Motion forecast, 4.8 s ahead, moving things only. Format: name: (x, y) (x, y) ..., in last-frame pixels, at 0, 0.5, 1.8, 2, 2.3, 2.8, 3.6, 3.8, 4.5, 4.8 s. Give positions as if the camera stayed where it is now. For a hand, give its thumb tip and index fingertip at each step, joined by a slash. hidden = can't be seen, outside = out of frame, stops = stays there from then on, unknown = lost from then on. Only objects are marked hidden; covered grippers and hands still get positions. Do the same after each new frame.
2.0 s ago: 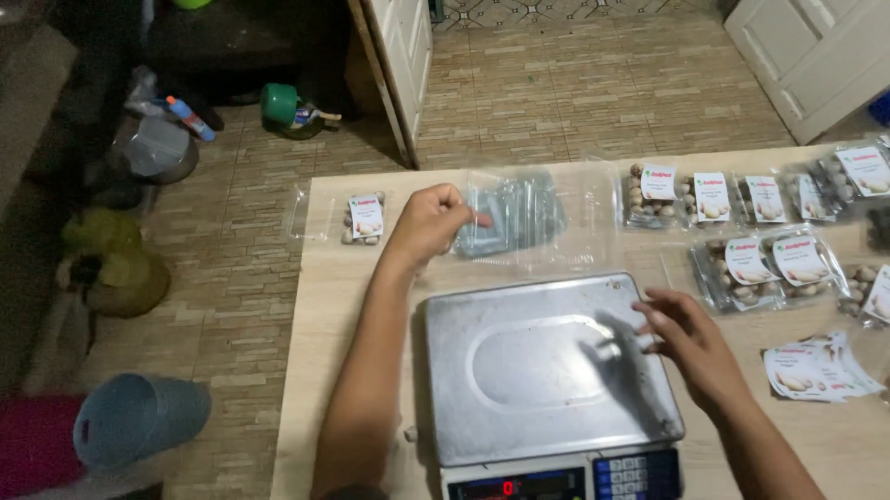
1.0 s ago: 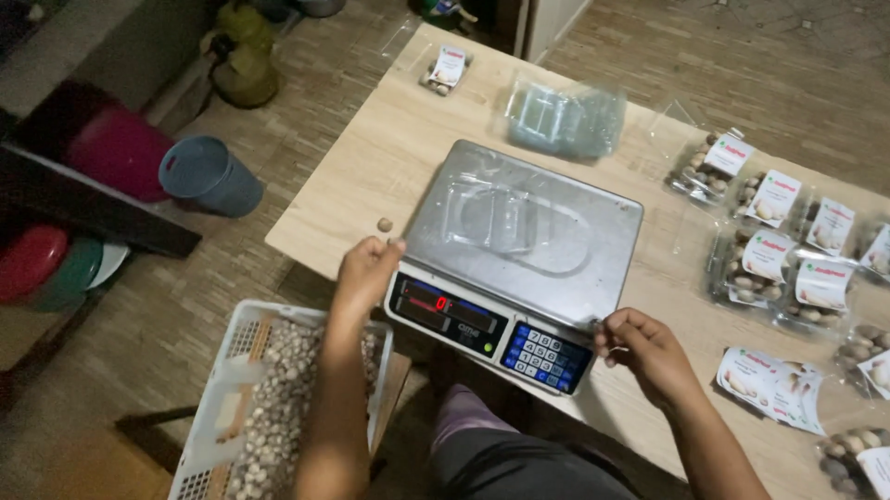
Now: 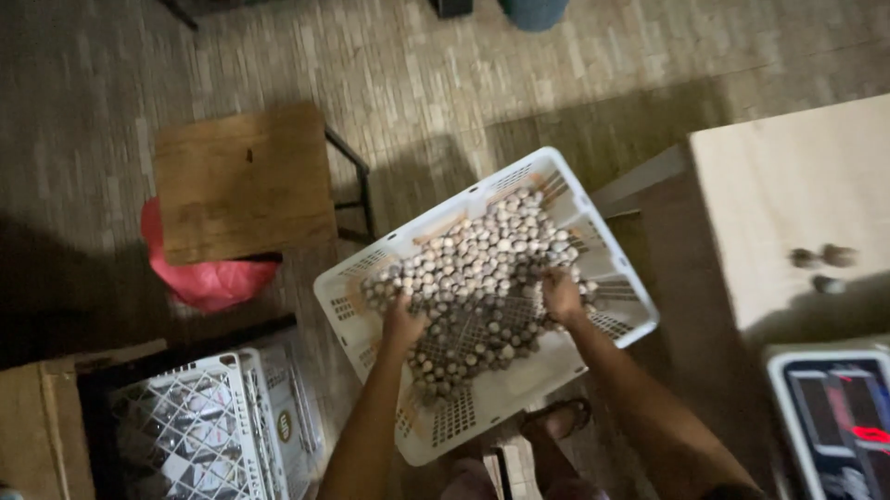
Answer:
handful of garlic bulbs: hidden (498, 274) (518, 326) (535, 347) (676, 405) outside outside outside outside outside
handful of garlic bulbs: hidden (451, 284) (436, 319) (425, 332) (495, 341) (803, 384) outside outside (857, 327) (728, 324)
left hand: (429, 309)/(413, 297) (472, 288)/(447, 278) (436, 301)/(433, 293) (424, 304)/(431, 303) (504, 305)/(502, 323) (863, 370)/(837, 361) outside outside outside/(878, 341) (775, 282)/(765, 302)
right hand: (547, 277)/(541, 276) (485, 278)/(495, 260) (514, 295)/(512, 298) (532, 313)/(528, 316) (673, 360)/(669, 353) outside outside outside outside outside

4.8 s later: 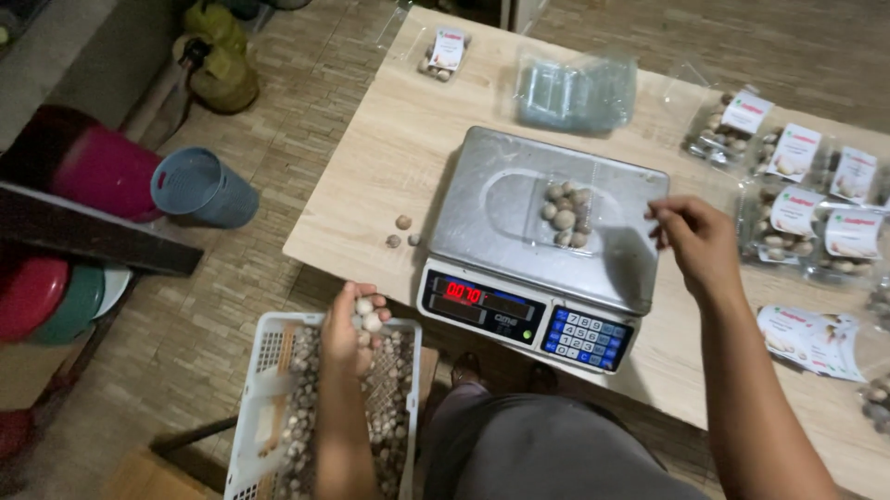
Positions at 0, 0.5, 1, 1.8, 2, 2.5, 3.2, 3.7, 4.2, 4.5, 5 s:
handful of garlic bulbs: (367, 321) (574, 355) (607, 315) (579, 202) hidden hidden hidden hidden hidden hidden hidden
small purplish garlic bulb: hidden hidden hidden (513, 231) (513, 233) (513, 236) (541, 276) (396, 244) (390, 241) (387, 239) (380, 235)
left hand: (352, 285)/(373, 289) (597, 351)/(589, 345) (601, 308)/(588, 288) (527, 233)/(514, 218) (527, 235)/(515, 220) (528, 236)/(518, 221) (552, 283)/(550, 261) (396, 249)/(393, 233) (399, 236)/(379, 214) (413, 238)/(396, 217) (360, 281)/(342, 265)
right hand: (659, 214)/(650, 207) (555, 317)/(527, 323) (607, 290)/(600, 280) (559, 204)/(567, 203) (591, 200)/(594, 197) (578, 221)/(583, 209) (544, 268)/(544, 270) (585, 260)/(578, 268) (571, 226)/(569, 214) (562, 230)/(563, 220) (652, 211)/(647, 201)

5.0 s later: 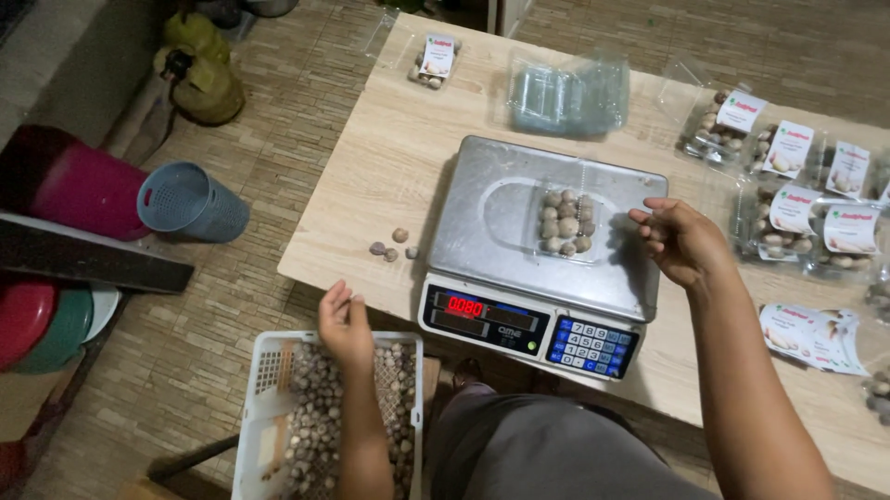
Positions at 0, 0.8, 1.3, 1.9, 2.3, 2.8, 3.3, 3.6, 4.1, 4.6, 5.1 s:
left hand: (358, 298)/(340, 282) (370, 327)/(350, 309) (371, 321)/(351, 302) (380, 314)/(365, 298) (376, 324)/(360, 306) (378, 323)/(362, 306) (377, 322)/(366, 306) (384, 318)/(376, 302) (379, 324)/(368, 308) (374, 329)/(362, 312) (385, 317)/(380, 304)
right hand: (652, 214)/(646, 204) (582, 200)/(580, 185) (617, 180)/(623, 181) (660, 207)/(661, 186) (581, 244)/(579, 224) (572, 248)/(569, 237) (666, 219)/(663, 204) (664, 221)/(669, 208) (582, 220)/(578, 204) (619, 200)/(623, 186) (720, 230)/(714, 225)

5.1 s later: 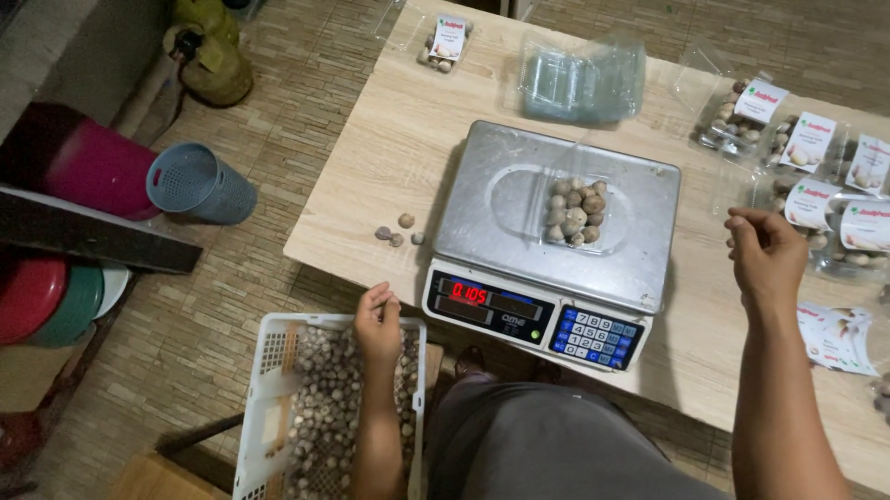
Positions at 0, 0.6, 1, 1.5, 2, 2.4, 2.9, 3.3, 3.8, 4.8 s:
white printed product label: (820, 333) (820, 333) (820, 333) (820, 333) (820, 333) (805, 319) (744, 355) (691, 321) (601, 303) (549, 290)
left hand: (392, 298)/(387, 286) (425, 309)/(413, 321) (517, 376)/(505, 374) (562, 389)/(552, 392) (558, 403)/(547, 411) (563, 400)/(554, 403) (711, 361)/(687, 331) (655, 306)/(655, 309) (580, 303)/(577, 292) (537, 297)/(537, 291)
right hand: (736, 219)/(731, 214) (805, 244)/(804, 246) outside (780, 316)/(790, 298) (784, 293)/(778, 290) (801, 298)/(790, 298) (726, 322)/(724, 319) (667, 271)/(658, 282) (573, 191)/(566, 180) (595, 203)/(584, 187)

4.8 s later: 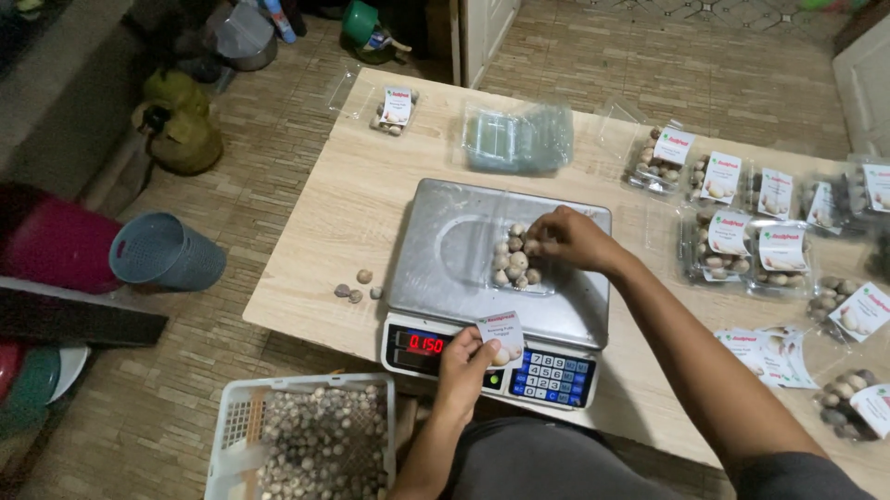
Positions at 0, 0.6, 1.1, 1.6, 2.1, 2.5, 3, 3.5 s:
white printed product label: (501, 337) (479, 344) (483, 346) (534, 329) (524, 252) (520, 250) stops
left hand: (497, 343)/(497, 337) (478, 347)/(477, 343) (481, 349)/(481, 343) (526, 322)/(523, 313) (526, 281)/(511, 250) (537, 295)/(526, 264) (526, 302)/(515, 266) (518, 280)/(516, 267)
right hand: (543, 248)/(532, 234) (520, 236)/(513, 232) (531, 241)/(518, 234) (536, 239)/(534, 234) (527, 236)/(532, 237) (527, 243)/(529, 233) (519, 259)/(518, 231) (517, 260)/(519, 234)

